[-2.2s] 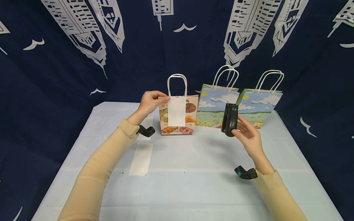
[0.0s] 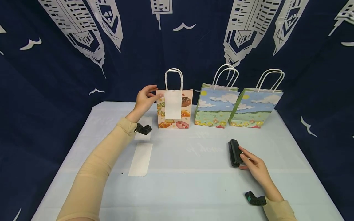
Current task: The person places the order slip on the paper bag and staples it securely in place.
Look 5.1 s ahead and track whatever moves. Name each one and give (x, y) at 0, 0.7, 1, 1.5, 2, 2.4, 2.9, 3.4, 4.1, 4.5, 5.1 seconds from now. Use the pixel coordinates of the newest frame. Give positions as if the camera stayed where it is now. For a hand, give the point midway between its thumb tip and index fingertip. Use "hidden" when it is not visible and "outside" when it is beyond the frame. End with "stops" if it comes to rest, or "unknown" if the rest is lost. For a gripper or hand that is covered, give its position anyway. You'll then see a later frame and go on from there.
left hand: (163, 90) (158, 93) (154, 96) (148, 101) (144, 105) (141, 109) (142, 113) (141, 118) (142, 118) (143, 121) (144, 118)
right hand: (244, 151) (244, 148) (246, 144) (245, 129) (243, 113) (242, 103) (242, 93) (242, 89) (241, 93) (241, 96) (243, 96)

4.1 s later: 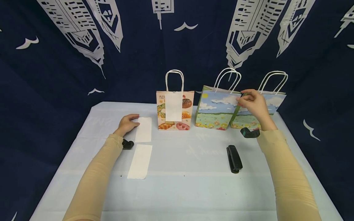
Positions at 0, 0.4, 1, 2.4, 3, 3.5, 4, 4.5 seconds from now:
landscape-print paper bag: (217, 109) (217, 110) (218, 112) (206, 129) (197, 135) (189, 139) stops
white paper slip: (144, 130) (144, 130) (147, 129) (171, 130) (182, 134) (183, 135) (186, 137) (190, 138)
left hand: (142, 119) (143, 121) (144, 119) (169, 119) (178, 121) (180, 122) (184, 125) (187, 126)
right hand: (243, 95) (244, 97) (245, 98) (233, 109) (224, 115) (216, 120) (212, 121) (204, 122)

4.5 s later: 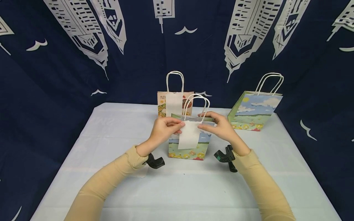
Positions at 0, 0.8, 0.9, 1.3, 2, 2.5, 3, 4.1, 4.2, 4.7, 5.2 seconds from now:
black stapler: (232, 160) (232, 160) (232, 160) (232, 160) (232, 160) (232, 160) (232, 160) (234, 158) (234, 158) (234, 157) (228, 149)
left hand: (187, 124) (181, 110) (184, 112) (188, 120) stops
right hand: (203, 121) (202, 121) (202, 121) (202, 121) (206, 121) (224, 127) (237, 140) (237, 147) (236, 147) (238, 148) (232, 140)

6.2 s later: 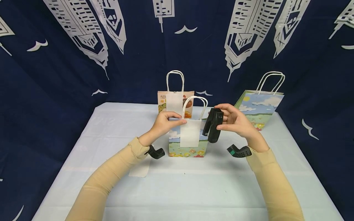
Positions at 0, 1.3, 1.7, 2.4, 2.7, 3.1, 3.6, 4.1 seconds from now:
black stapler: (213, 125) (196, 110) (194, 111) stops
left hand: (188, 120) (188, 121) (188, 121) (188, 121) (188, 121) (189, 121) (195, 120) (196, 120)
right hand: (219, 118) (202, 105) (198, 106) stops

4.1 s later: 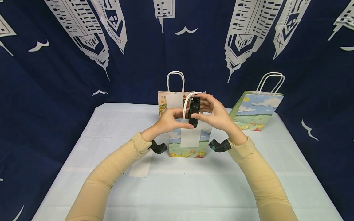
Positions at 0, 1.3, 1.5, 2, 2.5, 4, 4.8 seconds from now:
right hand: (197, 106) (210, 105) (204, 111) (199, 118) (198, 119) (199, 121) (203, 118)

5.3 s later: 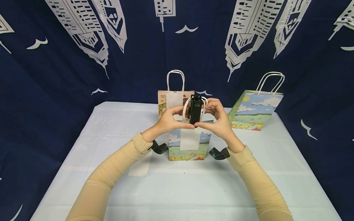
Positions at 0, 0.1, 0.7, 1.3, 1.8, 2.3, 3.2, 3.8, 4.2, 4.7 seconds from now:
landscape-print paper bag: (189, 141) (189, 141) (189, 140) (190, 141) (189, 140) (189, 141) (183, 136) (169, 128) (155, 122) (139, 118)
black stapler: (196, 110) (196, 111) (195, 112) (199, 111) (203, 109) (209, 111) (219, 118) (224, 129) (227, 135) (231, 140)
white paper slip: (190, 136) (190, 136) (190, 136) (190, 136) (190, 135) (190, 136) (184, 131) (170, 122) (155, 117) (139, 112)
left hand: (196, 121) (196, 121) (194, 121) (186, 125) (179, 124) (177, 125) (170, 118) (155, 110) (139, 105) (122, 102)
right hand: (205, 116) (203, 115) (201, 116) (205, 114) (209, 112) (215, 114) (226, 120) (233, 127) (236, 132) (240, 137)

